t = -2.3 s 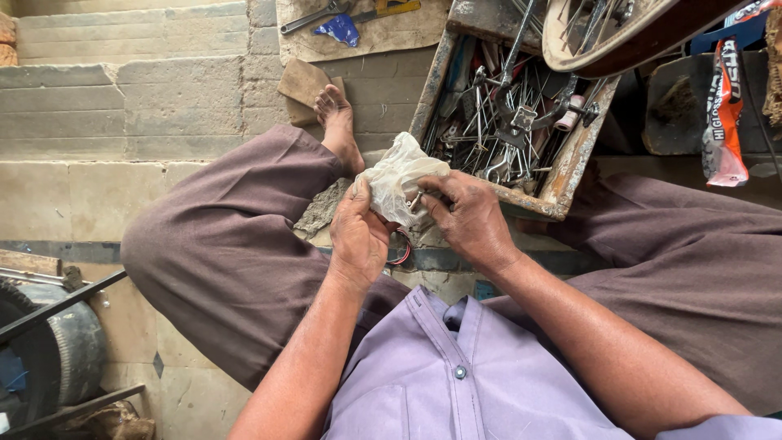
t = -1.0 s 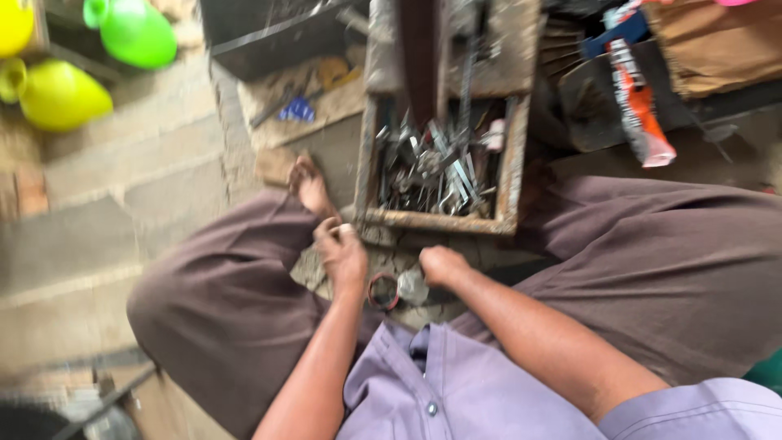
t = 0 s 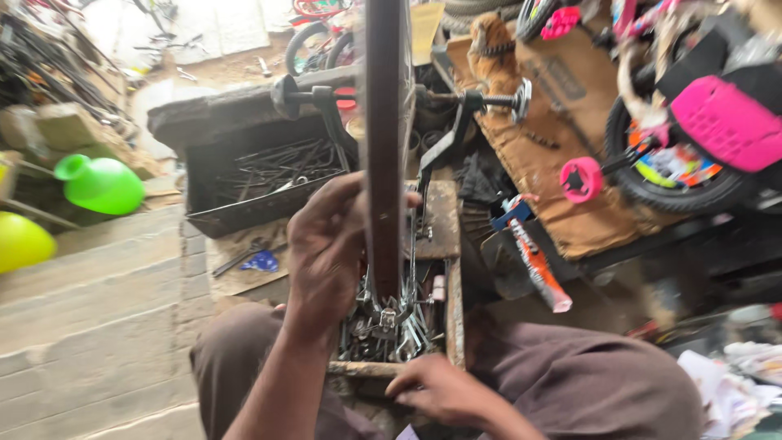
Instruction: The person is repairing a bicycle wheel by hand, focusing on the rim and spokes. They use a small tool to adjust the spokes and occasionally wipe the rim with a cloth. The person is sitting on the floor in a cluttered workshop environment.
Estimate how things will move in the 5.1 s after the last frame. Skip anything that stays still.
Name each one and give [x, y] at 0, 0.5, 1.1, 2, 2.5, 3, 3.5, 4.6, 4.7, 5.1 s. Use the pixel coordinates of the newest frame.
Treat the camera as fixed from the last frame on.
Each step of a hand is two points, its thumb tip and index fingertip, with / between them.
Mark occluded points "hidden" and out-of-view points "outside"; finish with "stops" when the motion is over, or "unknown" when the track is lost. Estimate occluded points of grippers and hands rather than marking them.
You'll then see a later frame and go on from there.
spoked bicycle wheel with rusty rim: [386, 134] [395, 129] [366, 136] [358, 133] [358, 133] [373, 120] [387, 121] [380, 117] [379, 117] [387, 116]
small metal spoke wrench: hidden [523, 307] [426, 284] [410, 279] [411, 287] [466, 267] hidden hidden hidden hidden
left hand: [363, 201]/[385, 176] [373, 186]/[420, 182] [362, 194]/[403, 193] [352, 196]/[406, 182] [349, 193]/[398, 185] [372, 190]/[417, 179] [399, 193]/[441, 184] [413, 181]/[460, 174] [412, 185]/[455, 174] [424, 188]/[455, 179]
right hand: [403, 402]/[394, 394] [456, 277]/[461, 251] [375, 231]/[381, 206] [362, 230]/[370, 210] [363, 234]/[369, 210] [412, 234]/[423, 211] [512, 193]/[519, 177] [474, 211]/[493, 190] [477, 206]/[495, 186] [496, 211]/[514, 190]

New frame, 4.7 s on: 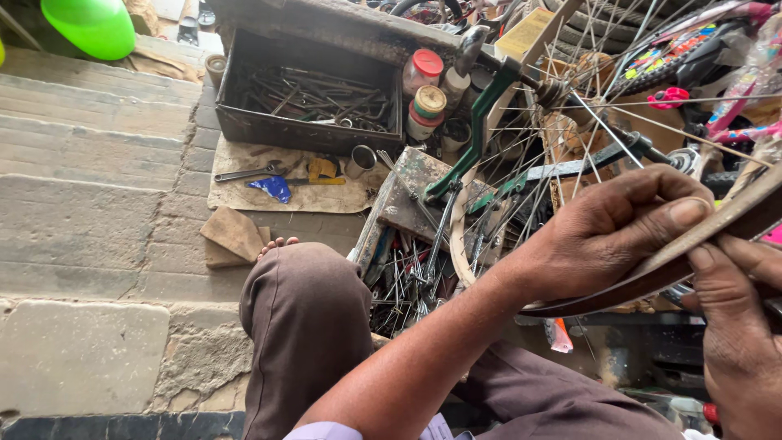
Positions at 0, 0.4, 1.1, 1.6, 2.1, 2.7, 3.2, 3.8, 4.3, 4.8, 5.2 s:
left hand: [684, 213]/[702, 219] [684, 220]/[693, 223] [682, 217]/[697, 219] [679, 223]/[695, 222] [681, 223]/[695, 221] [680, 222]/[693, 221] [676, 224]/[693, 221] [683, 219]/[693, 222] [675, 220]/[689, 225] [673, 226]/[687, 230] [679, 220]/[695, 224]
right hand: [701, 251]/[703, 241] [703, 261]/[708, 250] [696, 258]/[702, 253] [696, 254]/[697, 253] [689, 257]/[698, 245] [696, 259]/[704, 246] stops

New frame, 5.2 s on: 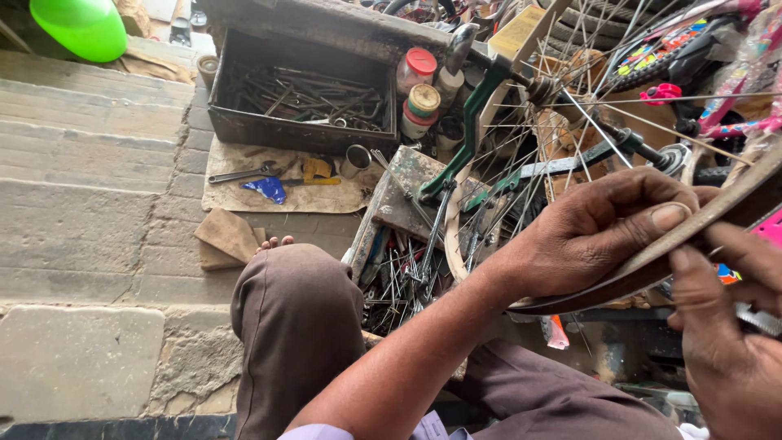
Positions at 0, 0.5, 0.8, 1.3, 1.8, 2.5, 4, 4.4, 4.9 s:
small metal spoke wrench: [759, 320] [752, 317] [750, 320] [751, 328] [741, 323] [750, 318] [743, 317] stops
left hand: [669, 214]/[685, 217] [659, 218]/[681, 217] [661, 219]/[673, 224] [664, 220]/[677, 221] [662, 216]/[676, 218] [662, 212]/[676, 216] [656, 214]/[670, 221] stops
right hand: [681, 256]/[706, 232] [679, 256]/[682, 243] [678, 252]/[681, 243] [673, 253]/[684, 242] [667, 253]/[684, 237] [681, 263]/[685, 247] [677, 266]/[685, 250] [664, 251]/[685, 235] [671, 258]/[680, 238]

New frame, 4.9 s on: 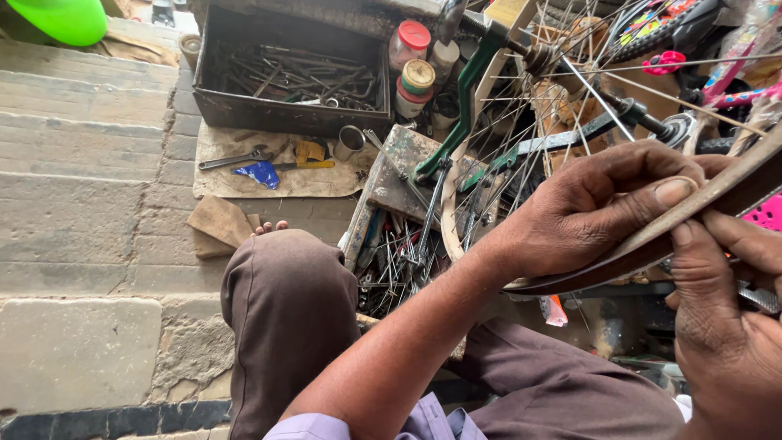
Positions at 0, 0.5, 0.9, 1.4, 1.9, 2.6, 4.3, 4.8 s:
spoked bicycle wheel with rusty rim: [595, 116] [601, 119] [594, 116] [592, 117] [590, 121] [596, 144] [473, 232] [473, 232]
small metal spoke wrench: [758, 299] [760, 309] [756, 304] [750, 298] [763, 335] hidden hidden hidden
left hand: [669, 194]/[680, 202] [670, 197]/[682, 204] [671, 189]/[683, 200] [666, 189]/[687, 197] [658, 195]/[676, 195] [619, 202]/[631, 194] unknown
right hand: [687, 240]/[695, 219] [678, 231]/[685, 220] [679, 242]/[685, 228] [675, 249]/[689, 228] [700, 262]/[719, 227] [441, 397]/[441, 385] [348, 373]/[352, 366] [350, 359]/[354, 361]

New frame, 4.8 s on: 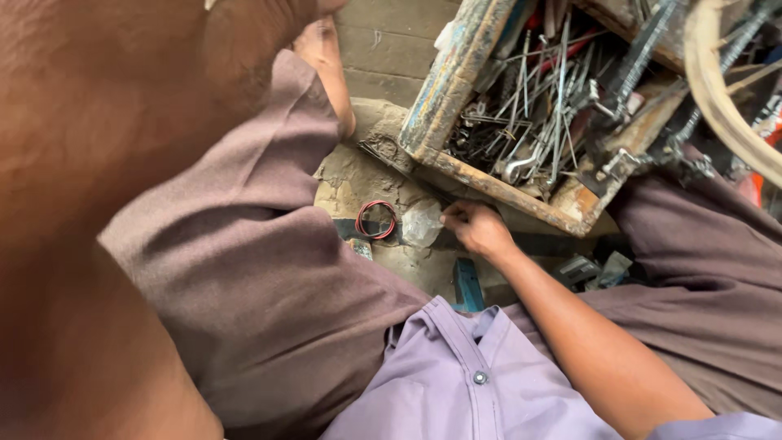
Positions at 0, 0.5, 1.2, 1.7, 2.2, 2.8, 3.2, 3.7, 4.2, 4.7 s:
small clear plastic bag of spoke nipples: [420, 224] [409, 225] [422, 217] [441, 216] [460, 189] [451, 188] [479, 196] [481, 186] [492, 177] [501, 166]
right hand: [446, 221]/[451, 221] [424, 228]/[425, 195] [434, 228]/[430, 223] [465, 220]/[454, 206] [474, 193]/[466, 177] [483, 230]/[511, 171] [482, 219]/[545, 167] [518, 210]/[560, 185] [498, 212]/[501, 190] [481, 245]/[511, 183]

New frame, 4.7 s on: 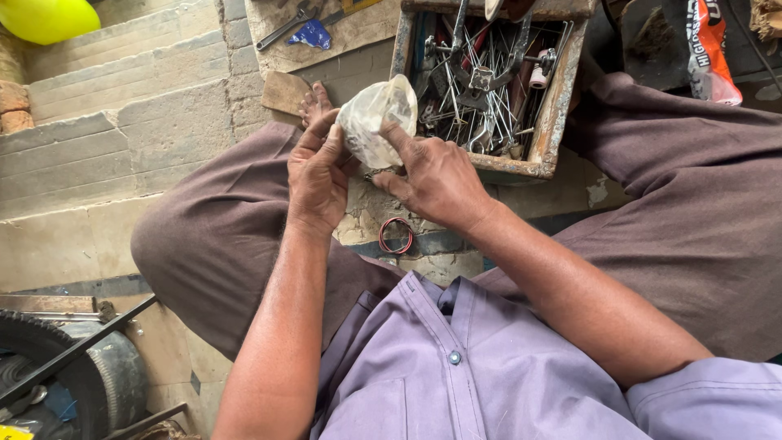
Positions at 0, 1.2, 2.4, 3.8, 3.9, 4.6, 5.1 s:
small clear plastic bag of spoke nipples: [378, 123] [376, 147] [393, 163] [388, 164] [381, 161] [371, 150] [371, 151]
left hand: [340, 131]/[339, 116] [357, 147]/[355, 131] [369, 175]/[377, 142] [374, 157]/[383, 148] [368, 153]/[377, 147] [366, 151]/[368, 136] [368, 154]/[365, 130]
right hand: [377, 181]/[387, 131] [403, 190]/[391, 165] [406, 159]/[408, 142] [387, 172]/[389, 125] [383, 164]/[391, 103] [381, 162]/[382, 144] [385, 162]/[377, 143]

